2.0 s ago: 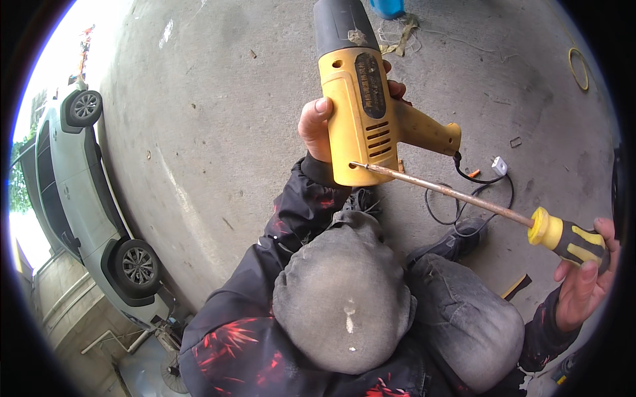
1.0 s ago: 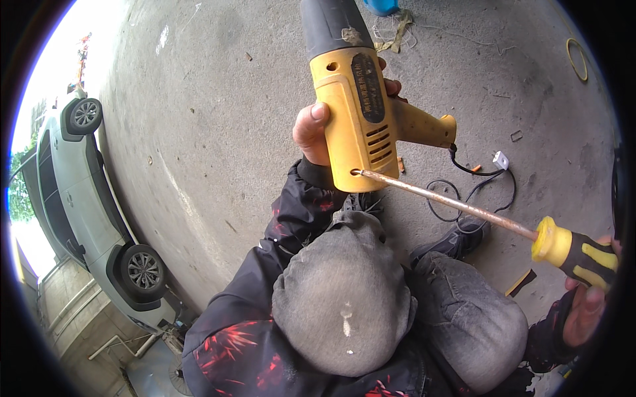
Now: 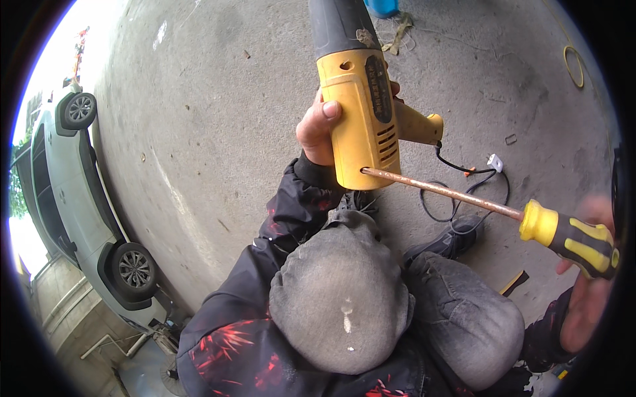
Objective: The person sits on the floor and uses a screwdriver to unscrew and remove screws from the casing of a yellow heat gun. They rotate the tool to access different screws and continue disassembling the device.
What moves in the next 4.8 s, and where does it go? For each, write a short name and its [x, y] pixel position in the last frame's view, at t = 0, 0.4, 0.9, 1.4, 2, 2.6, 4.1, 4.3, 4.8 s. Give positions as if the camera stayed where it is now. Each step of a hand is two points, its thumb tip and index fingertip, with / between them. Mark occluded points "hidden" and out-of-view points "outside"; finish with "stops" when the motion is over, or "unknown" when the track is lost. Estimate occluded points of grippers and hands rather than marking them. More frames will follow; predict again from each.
yellow heat gun: [359, 104] [364, 103] [367, 104] [369, 104] [373, 102] [377, 100] stops
yellow and black screwdriver: [529, 218] [527, 224] [526, 219] [526, 218] [528, 209] stops
left hand: [330, 108]/[374, 59] [342, 104]/[375, 65] [346, 108]/[378, 64] [350, 107]/[382, 66] [361, 105]/[380, 65] [366, 103]/[383, 65] [370, 102]/[382, 64] [369, 101]/[387, 68] [371, 102]/[389, 67]

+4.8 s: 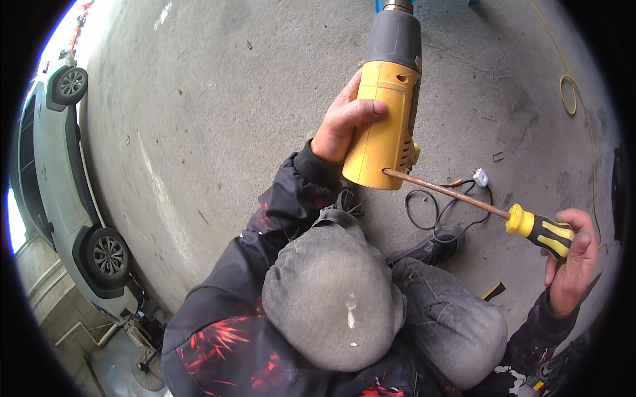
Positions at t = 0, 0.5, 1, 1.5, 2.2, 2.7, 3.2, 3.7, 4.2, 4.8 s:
yellow and black screwdriver: [513, 218] [510, 219] [509, 216] [513, 210] [514, 212] [514, 215] [514, 217] [514, 211] [511, 214] [590, 223]
left hand: [381, 106]/[397, 76] [377, 103]/[394, 73] [381, 107]/[394, 73] [380, 105]/[394, 74] [382, 106]/[395, 74] [384, 106]/[398, 75] [384, 107]/[397, 74] [384, 107]/[398, 76] [384, 106]/[399, 78] [384, 109]/[401, 94]
right hand: [574, 242]/[563, 210] [563, 266]/[573, 211] [553, 262]/[550, 219] [569, 256]/[572, 214] [565, 259]/[574, 210] [573, 245]/[565, 214] [570, 256]/[577, 211] [564, 253]/[563, 215] [540, 276]/[557, 226] [540, 264]/[557, 228]

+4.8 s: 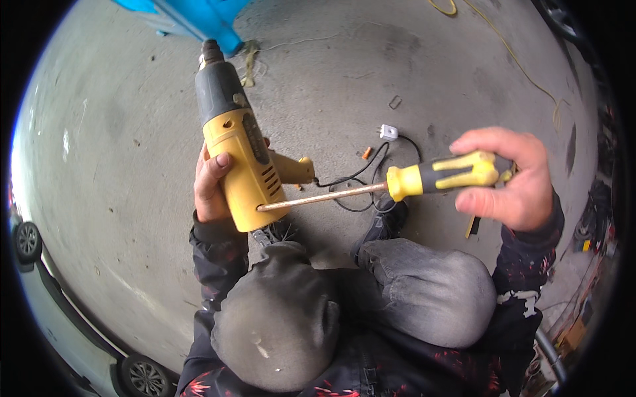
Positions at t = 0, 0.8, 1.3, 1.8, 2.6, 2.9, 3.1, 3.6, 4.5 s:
yellow heat gun: [241, 154] [237, 173] [237, 176] [246, 182] [257, 187] [260, 184] [258, 181] [262, 182] [256, 180]
yellow and black screwdriver: [396, 185] [450, 126] [439, 119] [439, 119] [439, 119] [439, 119] [439, 119] [447, 127] [428, 160]
left hand: [222, 159]/[246, 124] [212, 172]/[249, 139] [212, 176]/[245, 146] [218, 188]/[261, 149] [220, 194]/[276, 150] [224, 188]/[285, 145] [226, 188]/[288, 141] [228, 186]/[290, 140] [223, 189]/[280, 141]
right hand: [465, 197]/[465, 147] [428, 142]/[438, 142] [457, 102]/[462, 96] [441, 85]/[440, 85] [285, 159]/[289, 161] [309, 132]/[309, 143] [400, 104]/[403, 108] [438, 140]/[452, 134] [476, 179]/[479, 151]

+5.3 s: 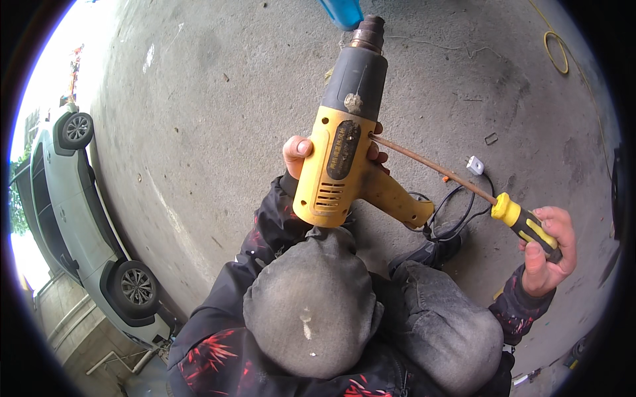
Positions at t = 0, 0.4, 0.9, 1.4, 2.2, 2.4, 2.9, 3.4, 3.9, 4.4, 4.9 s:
yellow heat gun: [340, 151] [339, 150] [337, 150] [336, 150] [343, 143] [345, 143] [340, 144] [344, 156] stops
yellow and black screwdriver: [499, 204] [503, 199] [505, 195] [505, 198] [462, 148] [453, 142] [490, 143] [489, 206] [506, 223] stops
left hand: [303, 145]/[377, 124] [303, 142]/[376, 120] [302, 143]/[376, 122] [301, 142]/[375, 119] [312, 139]/[375, 119] [318, 139]/[380, 122] [308, 140]/[374, 116] [318, 174]/[365, 103] [334, 207]/[326, 109] [334, 206]/[319, 107] [330, 207]/[317, 107]
right hand: [530, 247]/[549, 221] [537, 238]/[550, 210] [546, 226]/[549, 203] [540, 237]/[550, 211] [556, 228]/[590, 138] [566, 188]/[590, 109] [596, 178]/[602, 133] [548, 318]/[599, 246] [571, 286]/[578, 234] [581, 298]/[574, 228] [593, 272]/[570, 233]

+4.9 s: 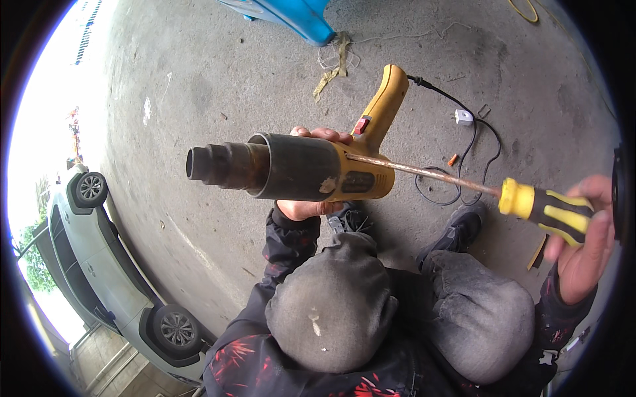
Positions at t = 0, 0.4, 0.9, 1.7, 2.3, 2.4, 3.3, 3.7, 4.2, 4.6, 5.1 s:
yellow heat gun: [344, 171] [343, 169] [338, 172] [326, 176] [345, 173] [347, 172] [353, 175] [349, 174] stops
yellow and black screwdriver: [507, 196] [488, 234] [496, 225] [484, 172] [407, 94] [407, 87] [429, 133] [415, 141] [378, 163] [393, 141] [395, 151]
left hand: [338, 217]/[306, 130] [340, 214]/[306, 127] [333, 215]/[301, 134] [289, 168]/[345, 119] [329, 133]/[380, 147] [333, 131]/[382, 148] [339, 133]/[386, 150] [336, 134]/[384, 150] [332, 137]/[377, 155] [336, 137]/[379, 155] [332, 136]/[386, 146]
right hand: [608, 215]/[577, 183] [557, 273]/[546, 249] [583, 270]/[573, 222] [613, 173]/[582, 136] [504, 10]/[486, 3] [497, 5]/outside [551, 97]/[515, 25] [526, 117]/[491, 21] [489, 153]/[467, 25] [478, 100]/[455, 9] [502, 117]/[481, 33]

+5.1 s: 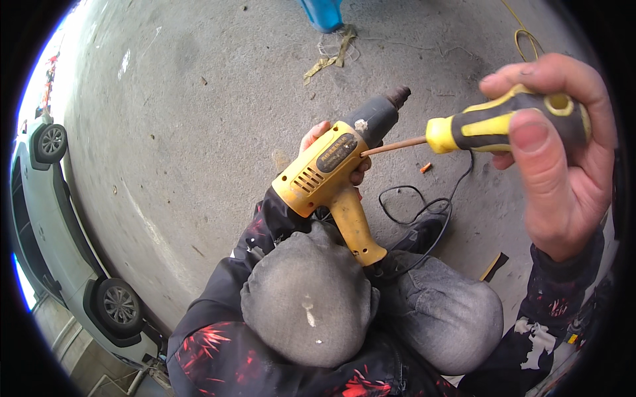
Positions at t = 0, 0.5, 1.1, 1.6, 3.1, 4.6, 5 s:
yellow heat gun: [328, 162] [322, 160] [323, 160] [323, 160] [323, 159] [266, 45] [287, 13]
yellow and black screwdriver: [435, 136] [464, 150] [469, 153] [461, 159] [414, 127] [474, 21] [477, 34]
left hand: [321, 120]/[373, 140] [311, 117]/[374, 136] [312, 117]/[374, 136] [310, 116]/[374, 135] [314, 113]/[368, 137] [295, 45]/[279, 15] [291, 25]/[312, 21]
right hand: [535, 131]/[528, 69] [566, 162]/[561, 109] [570, 182]/[567, 125] [557, 209]/[569, 143] [496, 135]/[509, 49] unknown

